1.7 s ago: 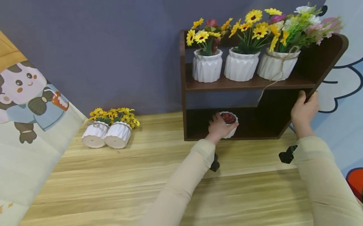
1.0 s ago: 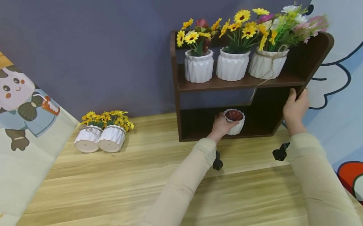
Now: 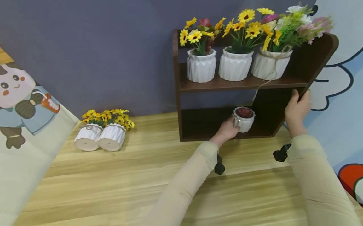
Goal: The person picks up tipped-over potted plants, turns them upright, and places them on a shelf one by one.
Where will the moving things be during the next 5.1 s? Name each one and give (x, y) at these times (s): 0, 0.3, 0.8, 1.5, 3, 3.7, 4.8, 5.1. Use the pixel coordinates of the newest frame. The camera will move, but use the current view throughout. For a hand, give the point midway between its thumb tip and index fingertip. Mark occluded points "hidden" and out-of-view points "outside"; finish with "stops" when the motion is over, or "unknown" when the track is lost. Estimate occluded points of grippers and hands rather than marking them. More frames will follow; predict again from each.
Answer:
white pot with yellow flowers: (115, 131) (115, 131) (115, 131) (115, 131) (113, 131) (114, 130) (123, 124) (126, 125)
left hand: (239, 122) (232, 128) (221, 136) (194, 142) (124, 122) (119, 125) (123, 122) (128, 123)

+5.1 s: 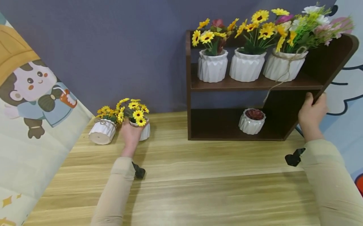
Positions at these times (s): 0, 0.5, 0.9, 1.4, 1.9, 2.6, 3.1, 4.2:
white pot with yellow flowers: (137, 122) (136, 123) (137, 122) (137, 120) (142, 120) (141, 119) (142, 116) (144, 121)

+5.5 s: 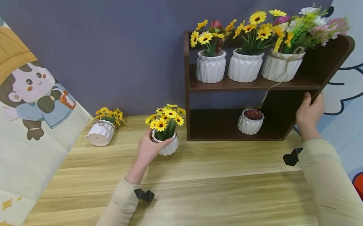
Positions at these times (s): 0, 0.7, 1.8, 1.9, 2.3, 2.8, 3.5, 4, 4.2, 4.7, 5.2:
white pot with yellow flowers: (166, 132) (187, 135) (222, 135) (222, 133) (222, 129) (220, 124) (226, 118) (231, 117) (233, 117) stops
left hand: (166, 134) (189, 138) (224, 139) (225, 136) (224, 132) (223, 127) (228, 118) (232, 116) (235, 116) (235, 119) (230, 127)

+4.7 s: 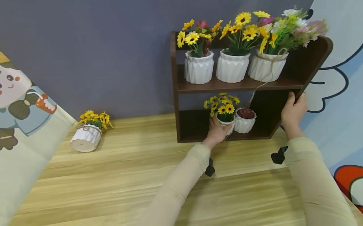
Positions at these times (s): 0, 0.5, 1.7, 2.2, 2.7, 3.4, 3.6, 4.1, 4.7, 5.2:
left hand: (224, 119) (219, 128) (204, 152) (181, 151) (145, 144) (99, 128) (95, 127) (92, 126) (92, 128) (92, 129)

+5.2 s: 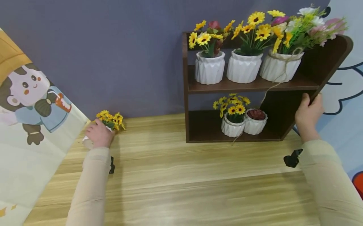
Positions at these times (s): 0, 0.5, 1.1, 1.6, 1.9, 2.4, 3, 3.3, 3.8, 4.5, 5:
white pot with yellow flowers: (102, 129) (107, 129) (112, 124) (116, 124) (120, 125) (122, 127) (135, 123) (136, 122) (138, 123) (139, 123) (145, 126)
left hand: (105, 127) (107, 130) (111, 124) (116, 125) (120, 125) (123, 129) (146, 136) (142, 137) (129, 128) (140, 124) (146, 128)

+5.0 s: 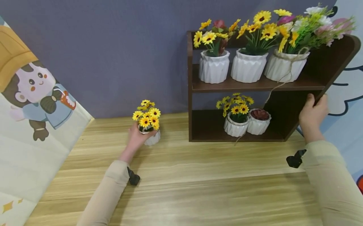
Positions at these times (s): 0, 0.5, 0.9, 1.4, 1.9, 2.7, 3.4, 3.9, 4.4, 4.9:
white pot with yellow flowers: (149, 124) (150, 125) (154, 127) (167, 132) (187, 136) (214, 134) (214, 120) (212, 116) stops
left hand: (149, 126) (150, 127) (154, 128) (169, 134) (187, 139) (213, 134) (216, 119) (213, 114) stops

